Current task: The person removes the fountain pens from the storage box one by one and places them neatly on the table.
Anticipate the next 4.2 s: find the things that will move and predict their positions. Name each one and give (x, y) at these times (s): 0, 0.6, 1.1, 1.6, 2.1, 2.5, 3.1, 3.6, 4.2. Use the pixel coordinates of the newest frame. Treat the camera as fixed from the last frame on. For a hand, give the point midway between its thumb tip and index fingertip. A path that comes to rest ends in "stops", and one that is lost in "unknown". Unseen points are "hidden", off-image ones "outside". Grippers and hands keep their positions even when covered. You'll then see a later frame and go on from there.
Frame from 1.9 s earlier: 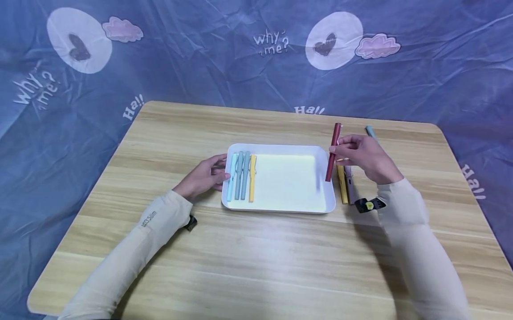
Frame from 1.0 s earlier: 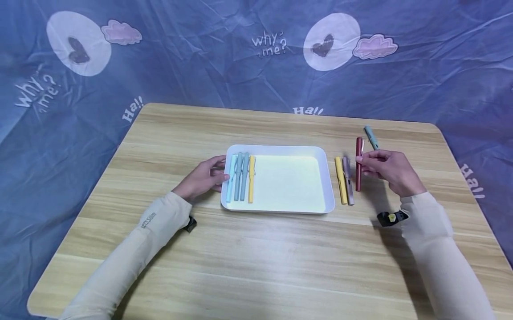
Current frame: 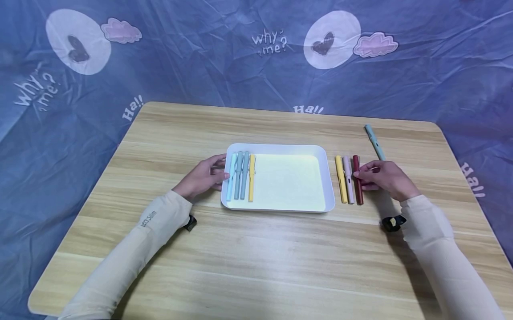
right hand: (364, 175) (364, 176) (364, 176) (362, 176) (366, 174) (370, 170) (370, 166) stops

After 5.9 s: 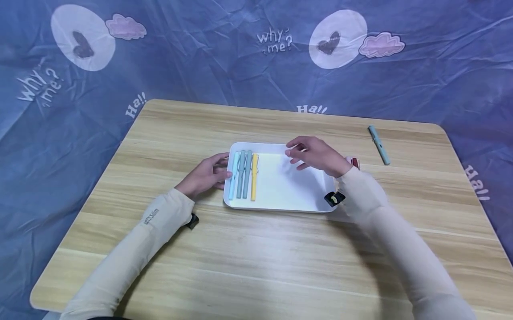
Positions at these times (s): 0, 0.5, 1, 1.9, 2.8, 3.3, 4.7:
yellow fountain pen: (254, 177) (254, 177) (254, 177) (266, 177) (283, 161) (313, 158) (369, 176)
right hand: (291, 151) (268, 162) (260, 169) (267, 173) (285, 156) (317, 153) (373, 171)

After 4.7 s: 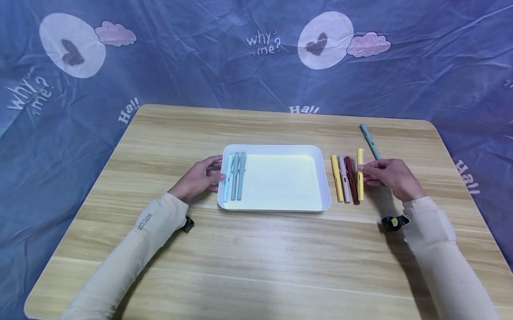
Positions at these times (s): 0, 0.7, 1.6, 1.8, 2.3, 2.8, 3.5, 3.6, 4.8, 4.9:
right hand: (365, 169) (365, 174) (364, 177) (366, 177) (371, 173) (359, 157) (302, 146) (295, 147) (247, 171) (247, 172)

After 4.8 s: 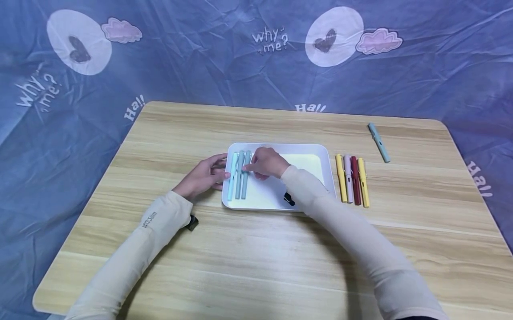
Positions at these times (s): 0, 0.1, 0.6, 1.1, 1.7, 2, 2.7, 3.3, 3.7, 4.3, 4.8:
gray-blue fountain pen: (245, 174) (245, 174) (254, 174) (256, 172) (265, 162) (282, 152) (343, 161) (368, 173) (373, 180) (374, 183) (372, 185)
right hand: (252, 170) (252, 171) (254, 170) (258, 170) (266, 159) (285, 147) (348, 154) (374, 168) (378, 175) stops

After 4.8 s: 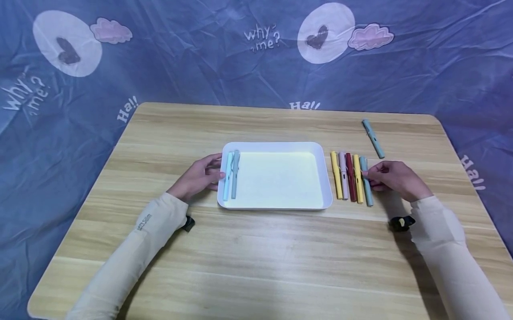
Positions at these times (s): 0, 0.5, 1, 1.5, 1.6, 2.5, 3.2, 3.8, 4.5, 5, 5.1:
gray-blue fountain pen: (236, 174) (236, 174) (236, 174) (236, 174) (236, 174) (236, 174) (235, 174) (240, 173) (251, 160) (285, 155) (294, 155)
right hand: (373, 175) (377, 170) (360, 150) (312, 144) (302, 144) (242, 163) (241, 164) (242, 171) (253, 158) (289, 150) (299, 150)

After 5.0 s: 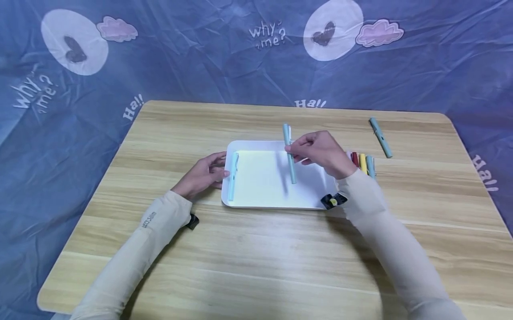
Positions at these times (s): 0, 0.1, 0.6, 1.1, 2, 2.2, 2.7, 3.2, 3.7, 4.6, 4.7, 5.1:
gray-blue fountain pen: (289, 154) (299, 154) (353, 161) (379, 174) (381, 181) (381, 180) (380, 182) (379, 182) (381, 187) (381, 187) (381, 187) hidden
right hand: (294, 149) (305, 149) (358, 156) (387, 167) (389, 175) (389, 175) (388, 176) (390, 175) (391, 167) (362, 151) (356, 149) (329, 144)

